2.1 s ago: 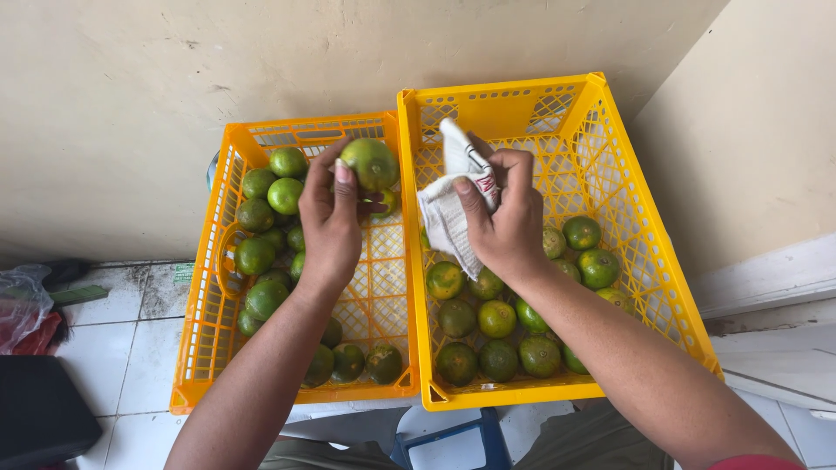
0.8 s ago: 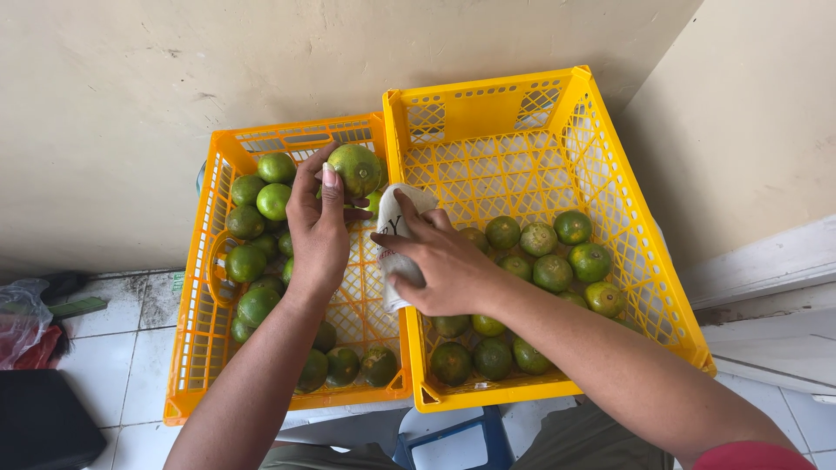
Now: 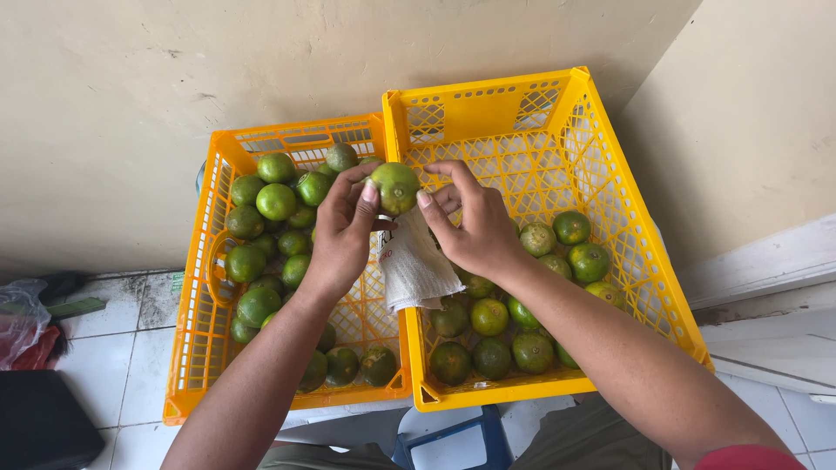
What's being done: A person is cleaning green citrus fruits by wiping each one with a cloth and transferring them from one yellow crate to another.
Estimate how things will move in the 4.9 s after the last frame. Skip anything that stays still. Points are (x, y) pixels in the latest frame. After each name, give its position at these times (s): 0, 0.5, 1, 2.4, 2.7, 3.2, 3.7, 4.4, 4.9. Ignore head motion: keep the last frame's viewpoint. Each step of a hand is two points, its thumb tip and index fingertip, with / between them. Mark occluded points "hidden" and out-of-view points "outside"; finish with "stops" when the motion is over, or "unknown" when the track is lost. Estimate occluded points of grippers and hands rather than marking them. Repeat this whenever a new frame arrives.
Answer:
white printed cloth: (414, 261) (414, 261) (424, 251) (423, 256) (423, 257) (400, 253) (390, 226) (407, 216) (416, 226)
green citrus fruit: (395, 188) (443, 168) (454, 179) (436, 210) (434, 214) hidden hidden hidden hidden
green-yellow citrus fruit: hidden (329, 235) (329, 235) (329, 235) (329, 235) hidden hidden (382, 207) (391, 200)
left hand: (372, 187)/(381, 163) (436, 226)/(404, 173) (423, 261)/(420, 257) (417, 257)/(418, 213) (424, 243)/(420, 207) (339, 217)/(326, 214) (338, 246)/(322, 214) (371, 176)/(378, 170) (397, 210)/(377, 185)
right hand: (423, 196)/(427, 172) (440, 184)/(449, 149) (454, 185)/(463, 159) (440, 222)/(439, 195) (442, 194)/(438, 173) (395, 251)/(383, 218) (369, 290)/(392, 199) (407, 239)/(393, 176) (414, 197)/(396, 165)

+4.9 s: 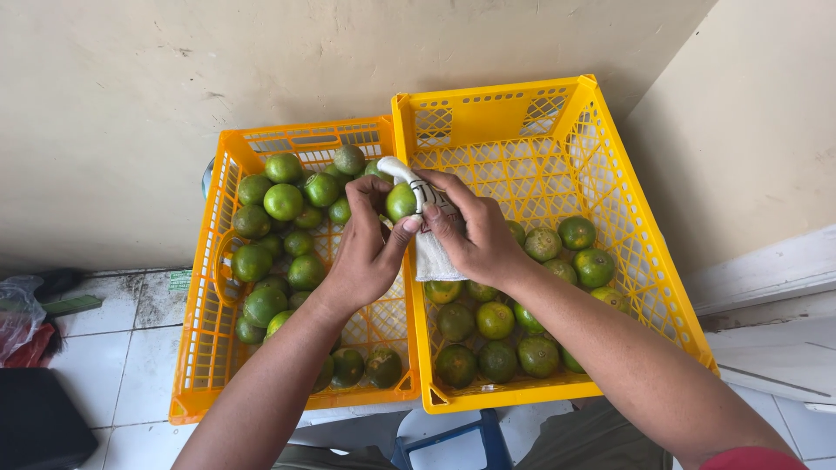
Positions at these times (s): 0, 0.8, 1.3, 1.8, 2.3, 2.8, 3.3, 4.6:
white printed cloth: (432, 228) (430, 225) (432, 235) (438, 248) (427, 241) (424, 237) (427, 236) (432, 249)
left hand: (408, 212)/(388, 188) (404, 204)/(404, 187) (401, 203)/(402, 189) (407, 209)/(400, 181) (403, 203)/(400, 175) (402, 201)/(409, 171) (392, 198)/(401, 167) (409, 211)/(391, 171)
right hand: (428, 200)/(410, 168) (422, 214)/(410, 170) (434, 210)/(416, 176) (444, 196)/(414, 162) (432, 204)/(419, 156) (426, 213)/(417, 164) (419, 215)/(415, 165) (431, 204)/(418, 167)

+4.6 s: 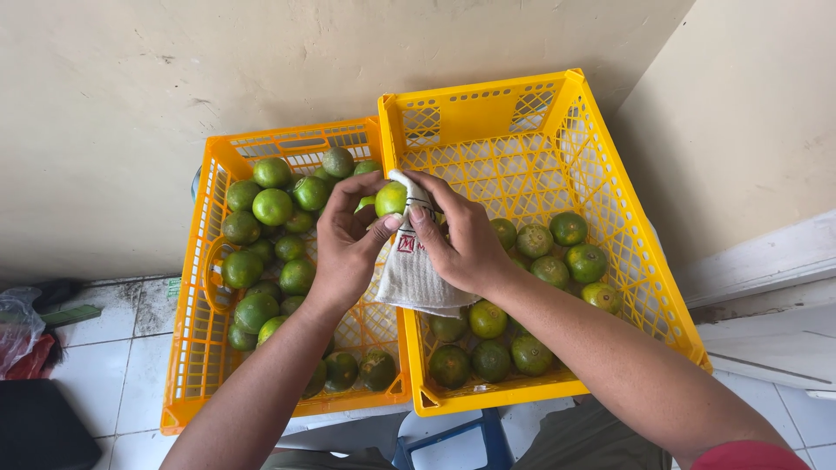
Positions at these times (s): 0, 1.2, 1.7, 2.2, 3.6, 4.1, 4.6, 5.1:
left hand: (395, 213)/(377, 173) (385, 206)/(386, 177) (388, 208)/(390, 174) (385, 206)/(392, 179) (391, 211)/(391, 185) (389, 207)/(391, 178) (376, 192)/(402, 201) (388, 207)/(398, 185)
right hand: (415, 206)/(402, 168) (410, 213)/(404, 174) (422, 200)/(408, 177) (416, 203)/(402, 180) (406, 217)/(396, 171) (408, 217)/(395, 166) (402, 217)/(385, 186) (415, 201)/(398, 171)

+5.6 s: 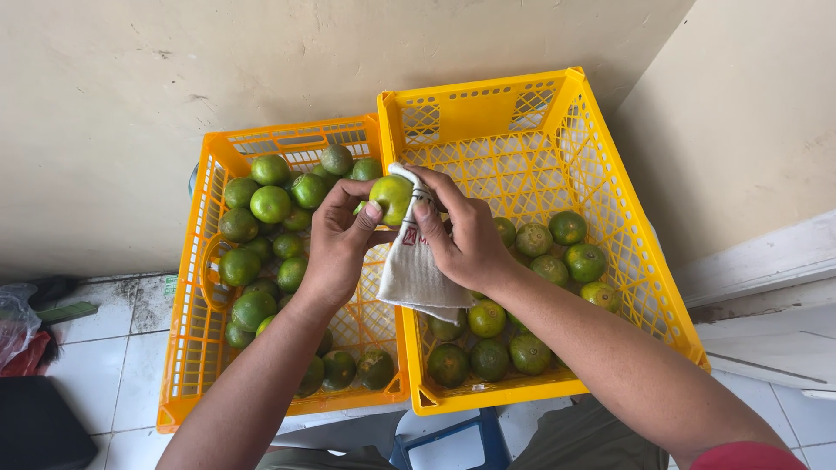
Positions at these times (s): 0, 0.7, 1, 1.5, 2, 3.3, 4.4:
left hand: (377, 199)/(384, 188) (378, 199)/(378, 176) (374, 198)/(376, 173) (379, 200)/(371, 174) (376, 201)/(369, 174) (393, 212)/(392, 179) (375, 199)/(387, 174)
right hand: (419, 207)/(402, 169) (405, 212)/(388, 176) (411, 204)/(393, 174) (413, 206)/(396, 173) (412, 205)/(389, 175) (410, 208)/(405, 166) (402, 222)/(393, 165)

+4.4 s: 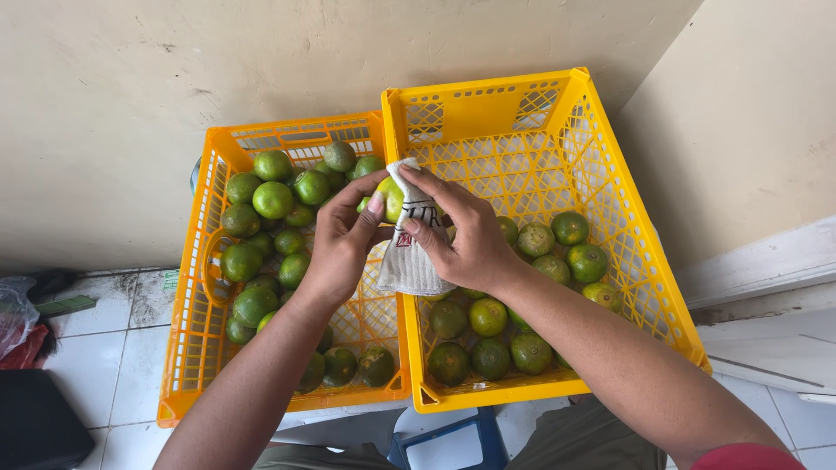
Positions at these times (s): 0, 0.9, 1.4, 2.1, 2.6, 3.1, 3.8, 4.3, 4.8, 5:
green-yellow citrus fruit: (391, 200) (395, 200) (395, 199) (392, 204) (394, 207) (394, 202) (388, 219) (390, 199) stops
left hand: (379, 196)/(391, 171) (381, 196)/(402, 190) (376, 195)/(403, 190) (368, 191)/(395, 200) (381, 197)/(388, 206) (400, 216)/(394, 174) (368, 189)/(393, 214) (395, 209)/(389, 163) (381, 197)/(396, 175) (380, 196)/(393, 177)
right hand: (406, 219)/(398, 162) (400, 221)/(401, 167) (404, 214)/(401, 169) (398, 222)/(395, 170) (395, 233)/(391, 178) (401, 223)/(389, 175) (386, 249)/(379, 193) (402, 221)/(399, 166) (404, 224)/(398, 171) (400, 224)/(394, 173)

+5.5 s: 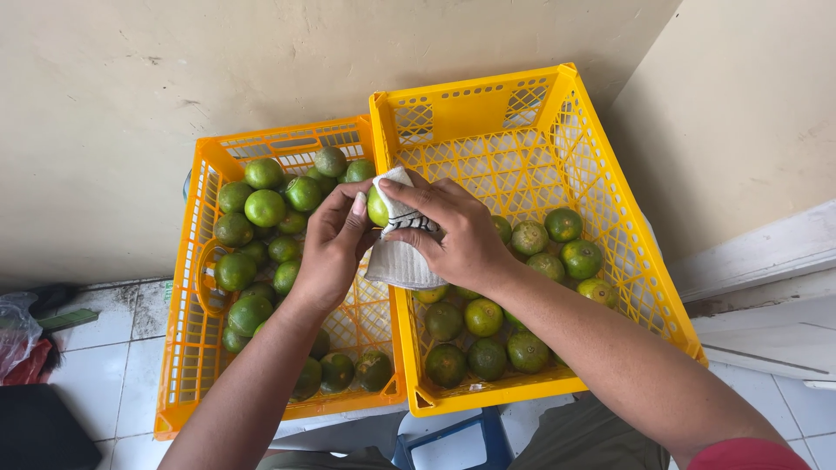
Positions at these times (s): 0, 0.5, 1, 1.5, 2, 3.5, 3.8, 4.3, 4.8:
white printed cloth: (404, 235) (408, 246) (408, 236) (410, 245) (412, 254) (403, 241) (403, 247) (399, 241) (407, 237)
green-yellow citrus fruit: (380, 205) (385, 207) (381, 205) (385, 206) (389, 216) (384, 214) (389, 222) (387, 218) (386, 213)
left hand: (361, 201)/(380, 187) (385, 215)/(395, 184) (378, 207)/(388, 191) (378, 205)/(385, 193) (356, 201)/(383, 200) (375, 206)/(390, 180) (367, 203)/(387, 207) (385, 212)/(388, 190) (368, 204)/(391, 190)
right hand: (388, 231)/(379, 177) (386, 232)/(385, 176) (387, 234)/(386, 171) (398, 217)/(389, 175) (400, 213)/(388, 180) (385, 235)/(377, 185) (393, 233)/(385, 198) (391, 225)/(378, 200) (384, 239)/(384, 182)

